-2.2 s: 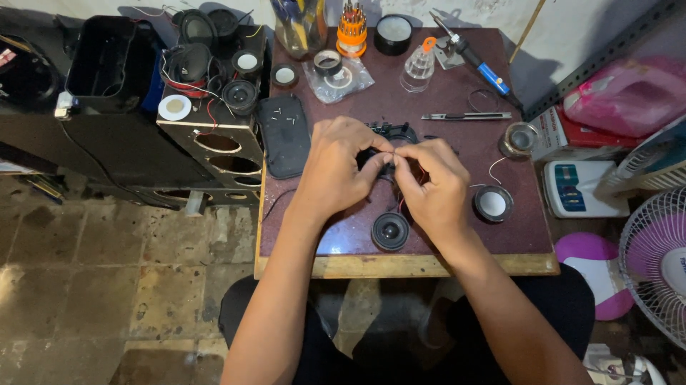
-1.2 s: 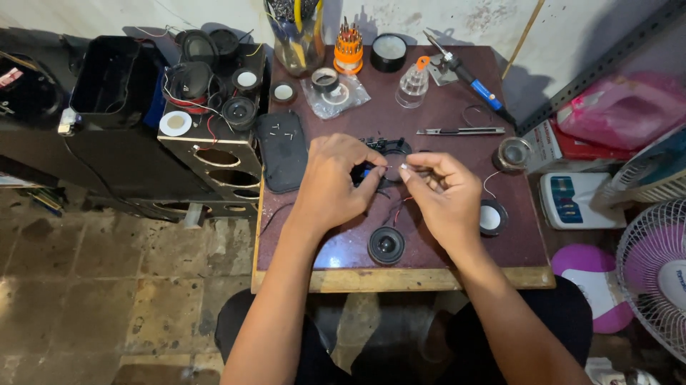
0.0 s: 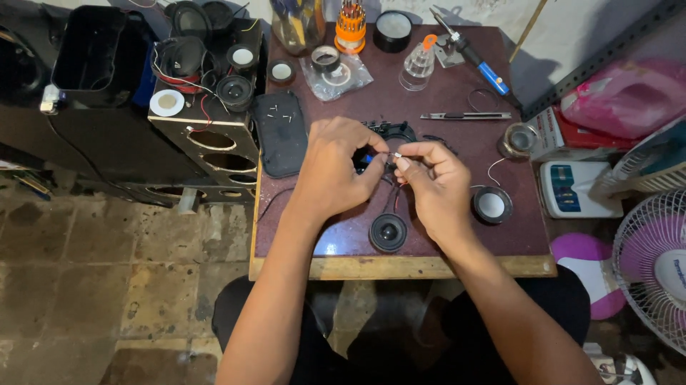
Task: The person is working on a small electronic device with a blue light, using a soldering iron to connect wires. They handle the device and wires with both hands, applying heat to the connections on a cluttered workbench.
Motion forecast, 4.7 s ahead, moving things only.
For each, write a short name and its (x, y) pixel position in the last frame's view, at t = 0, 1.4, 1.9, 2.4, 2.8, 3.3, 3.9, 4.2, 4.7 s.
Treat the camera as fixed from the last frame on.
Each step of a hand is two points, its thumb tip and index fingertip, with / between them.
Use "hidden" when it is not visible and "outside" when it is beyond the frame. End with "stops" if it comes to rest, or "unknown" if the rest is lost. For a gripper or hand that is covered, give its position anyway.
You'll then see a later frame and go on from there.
white connector with red and black wires: (398, 155) (396, 155) (400, 153) (417, 134) (414, 134) (408, 136) (410, 137) (406, 142) (401, 141)
small round black speaker driver: (388, 232) (388, 232) (388, 232) (390, 219) (393, 207) stops
right hand: (403, 161)/(403, 149) (401, 161)/(403, 149) (402, 160)/(404, 144) (418, 138)/(413, 125) (413, 143)/(422, 116) (404, 143)/(410, 131) (414, 147)/(413, 130) (410, 150)/(410, 133) (406, 151)/(404, 136)

